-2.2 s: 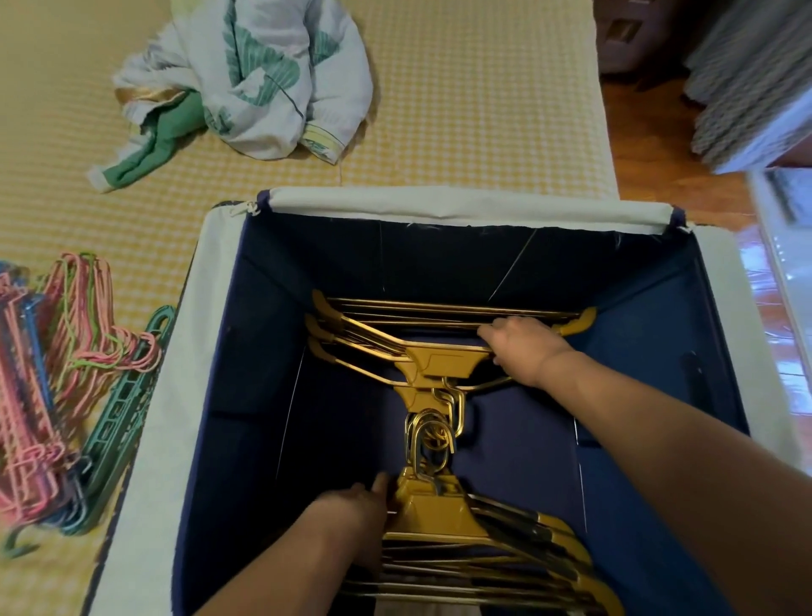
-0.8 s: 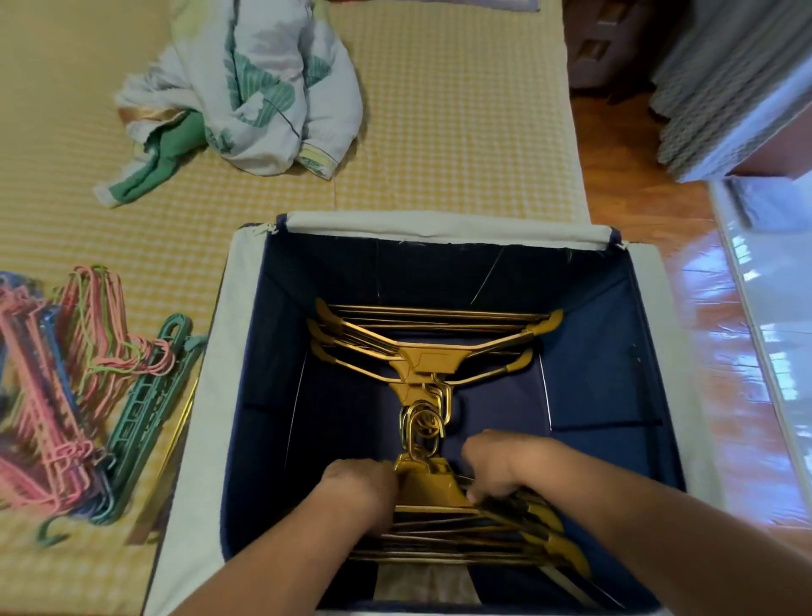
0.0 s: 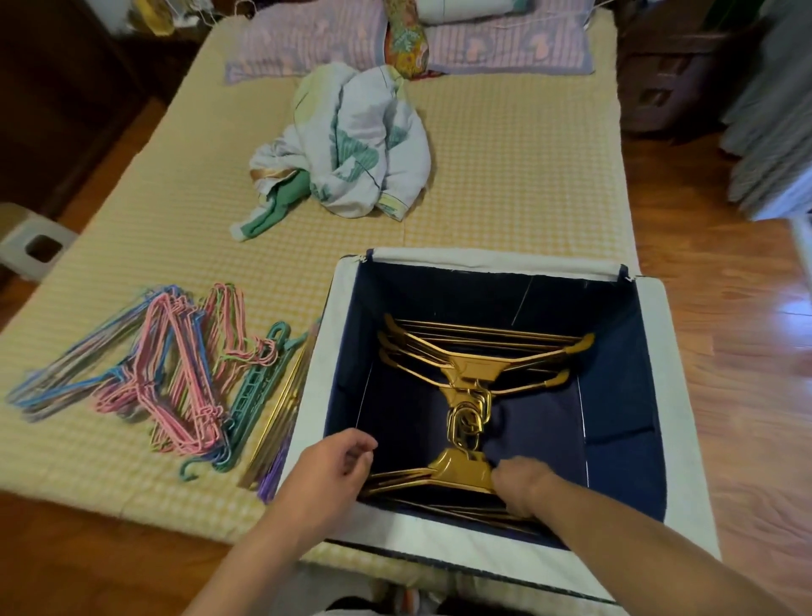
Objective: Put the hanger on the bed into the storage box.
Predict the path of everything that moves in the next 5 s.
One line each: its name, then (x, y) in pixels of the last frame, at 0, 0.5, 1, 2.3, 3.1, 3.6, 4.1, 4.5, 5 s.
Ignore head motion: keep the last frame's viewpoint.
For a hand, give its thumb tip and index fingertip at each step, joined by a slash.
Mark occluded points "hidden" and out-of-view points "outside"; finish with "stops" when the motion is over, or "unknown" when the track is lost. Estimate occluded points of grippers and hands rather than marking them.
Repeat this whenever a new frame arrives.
gold hanger: (459, 470) (479, 377) (472, 398) (482, 365) (473, 366) stops
left hand: (370, 452)/(382, 441) (382, 444)/(400, 426) (449, 407)/(460, 390) (399, 441)/(409, 413) (396, 451)/(407, 431) (348, 462)/(367, 442) (17, 571)/(39, 555) outside outside
right hand: (515, 495)/(507, 484) (530, 408)/(519, 402) (516, 438)/(505, 450) (520, 372)/(511, 371) (522, 373)/(506, 344) (523, 404)/(519, 378) (172, 406)/(175, 383) (121, 437)/(128, 434) (107, 420)/(122, 422)

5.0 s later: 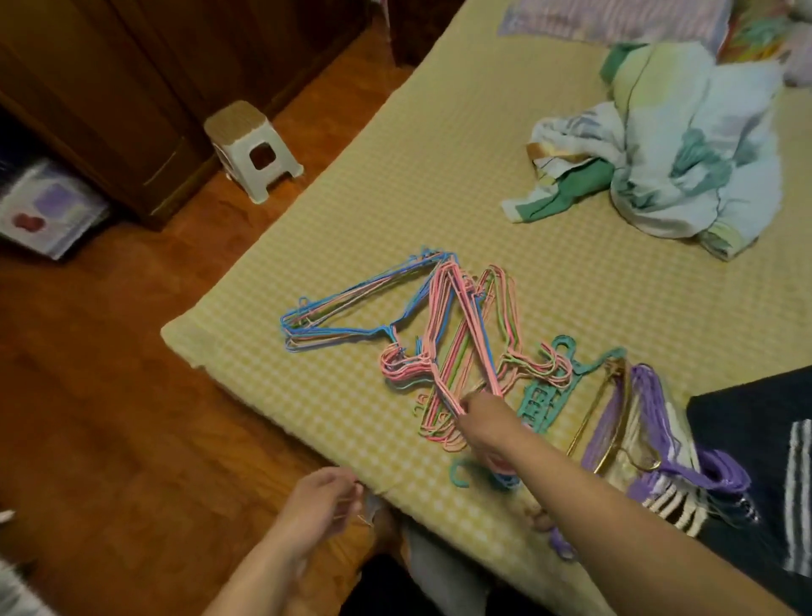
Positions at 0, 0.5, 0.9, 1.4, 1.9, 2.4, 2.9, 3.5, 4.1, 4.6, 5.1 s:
bunch of mostly pink hangers: (454, 349) (471, 362) (494, 407) (736, 479) outside outside outside outside outside outside outside
bunch of light blue and pink hangers: (472, 349) (463, 355) (455, 401) (725, 438) hidden hidden hidden hidden outside outside outside
left hand: (351, 477)/(366, 483) (304, 406)/(312, 416) (367, 383)/(374, 373) outside unknown
right hand: (458, 416)/(461, 419) (431, 387)/(438, 391) (437, 392)/(448, 400) (709, 574)/(660, 478) unknown

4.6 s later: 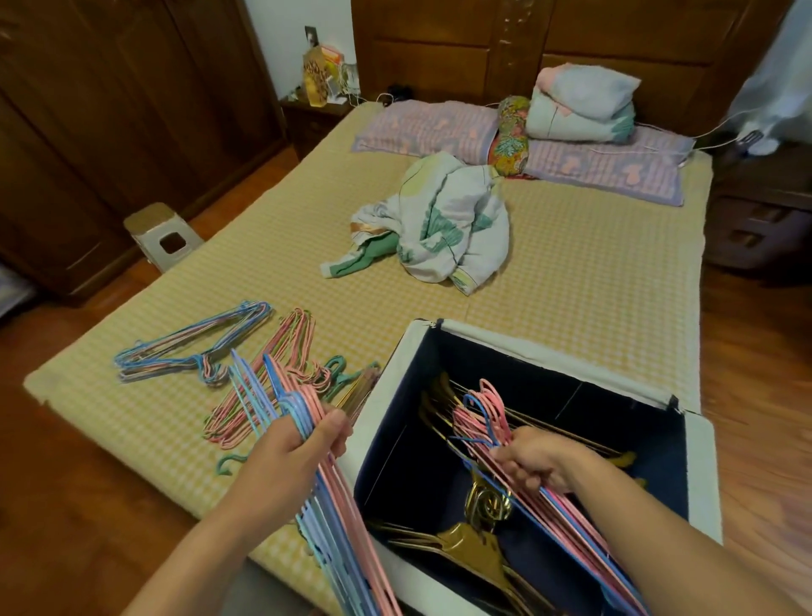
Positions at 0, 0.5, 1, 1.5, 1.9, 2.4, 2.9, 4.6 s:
bunch of mostly pink hangers: (533, 489) (527, 487) (534, 450) (527, 460) (526, 436) (521, 437) (515, 440) (521, 452)
bunch of light blue and pink hangers: (324, 489) (326, 489) (352, 477) (380, 466) (383, 468) (382, 477) (378, 478) (506, 400)
left hand: (338, 408)/(342, 448) (335, 409)/(338, 454) (375, 403)/(374, 445) (406, 394)/(408, 430) (406, 401)/(409, 431) (406, 401)/(409, 437) (402, 401)/(400, 442) (621, 181)/(611, 299)
right hand: (494, 453)/(500, 459) (493, 457)/(493, 464) (538, 507)/(523, 484) (527, 504)/(509, 479) (529, 463)/(511, 448) (528, 472)/(510, 435) (526, 478)/(512, 447) (495, 297)/(481, 291)

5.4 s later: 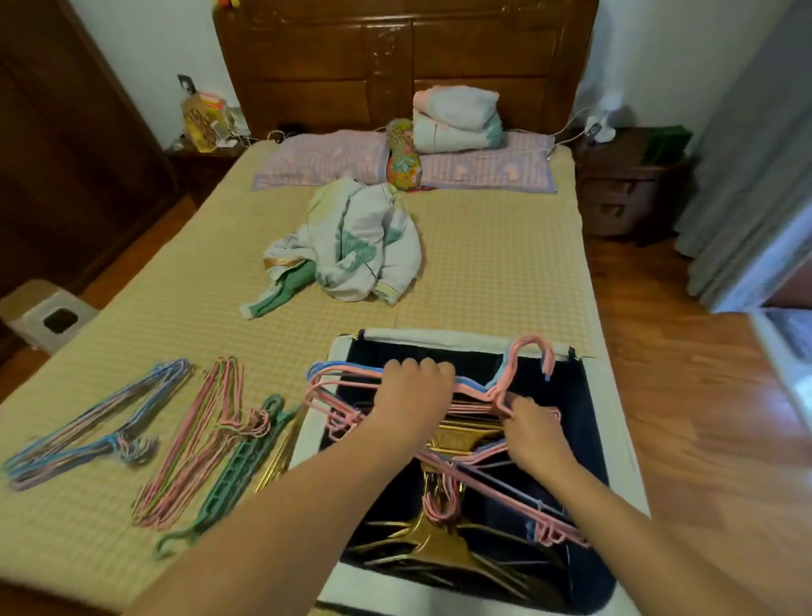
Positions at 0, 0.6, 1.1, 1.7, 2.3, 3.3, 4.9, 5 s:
bunch of mostly pink hangers: (457, 447) (457, 447) (456, 438) (467, 439) (470, 434) stops
bunch of light blue and pink hangers: (457, 432) (444, 553) (436, 566) (438, 565) (432, 563) (435, 571) (435, 564) (435, 564)
left hand: (429, 389)/(434, 371) (427, 516)/(434, 508) (433, 523)/(438, 519) (440, 527)/(442, 522) (432, 523)/(431, 529) (433, 520)/(431, 522) (464, 491)/(438, 471) (466, 491)/(438, 468)
right hand: (504, 408)/(490, 396) (459, 511)/(458, 515) (468, 445)/(472, 455) (496, 454)/(491, 450) (500, 440)/(493, 445) (486, 462)/(476, 461) (493, 442)/(486, 445) (492, 442)/(481, 443)

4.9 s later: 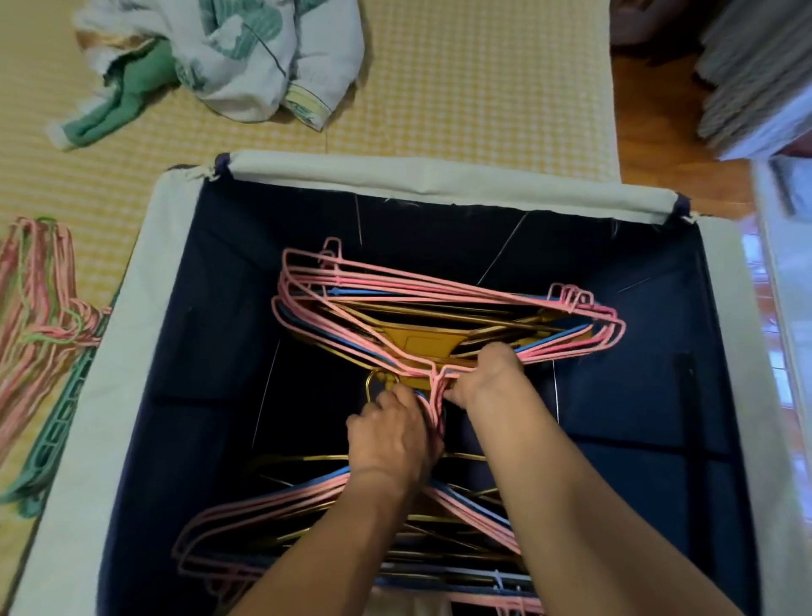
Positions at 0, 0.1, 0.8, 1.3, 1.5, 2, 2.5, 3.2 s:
bunch of mostly pink hangers: (441, 328) (441, 327) (433, 331) (432, 326) (435, 335) (414, 395) stops
bunch of light blue and pink hangers: (396, 533) (395, 533) (401, 539) (400, 529) (406, 540) outside hidden hidden
left hand: (438, 421)/(397, 393) (441, 421)/(398, 387) (450, 421)/(406, 397) (451, 415)/(415, 386) (455, 432)/(403, 382) (148, 546)/(190, 526) outside outside
right hand: (480, 345)/(467, 346) (478, 345)/(460, 345) (474, 333)/(462, 345) (463, 341)/(456, 354) (465, 332)/(466, 357) (456, 441)/(444, 440) outside outside

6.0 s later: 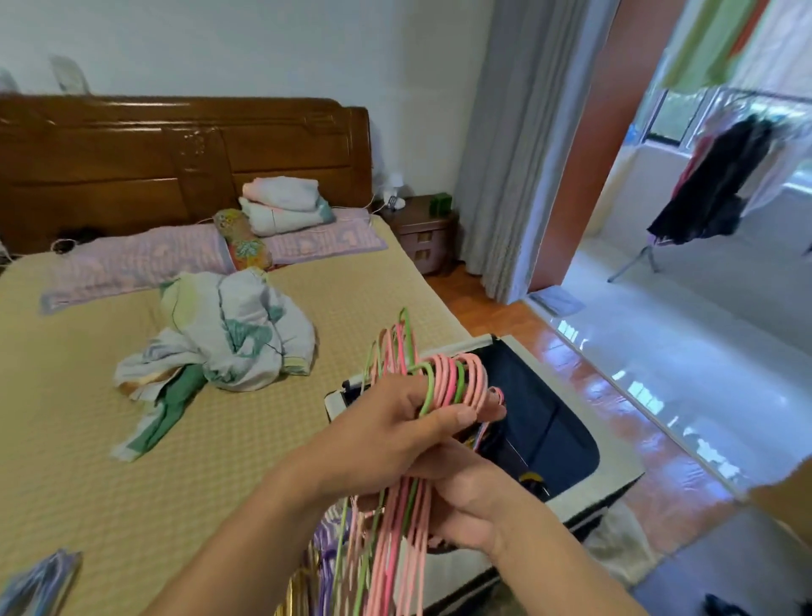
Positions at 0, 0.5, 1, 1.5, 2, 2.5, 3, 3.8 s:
bunch of pink and green hangers: hidden hidden (467, 352) (466, 418) (479, 522) (481, 535) (496, 516) (483, 537)

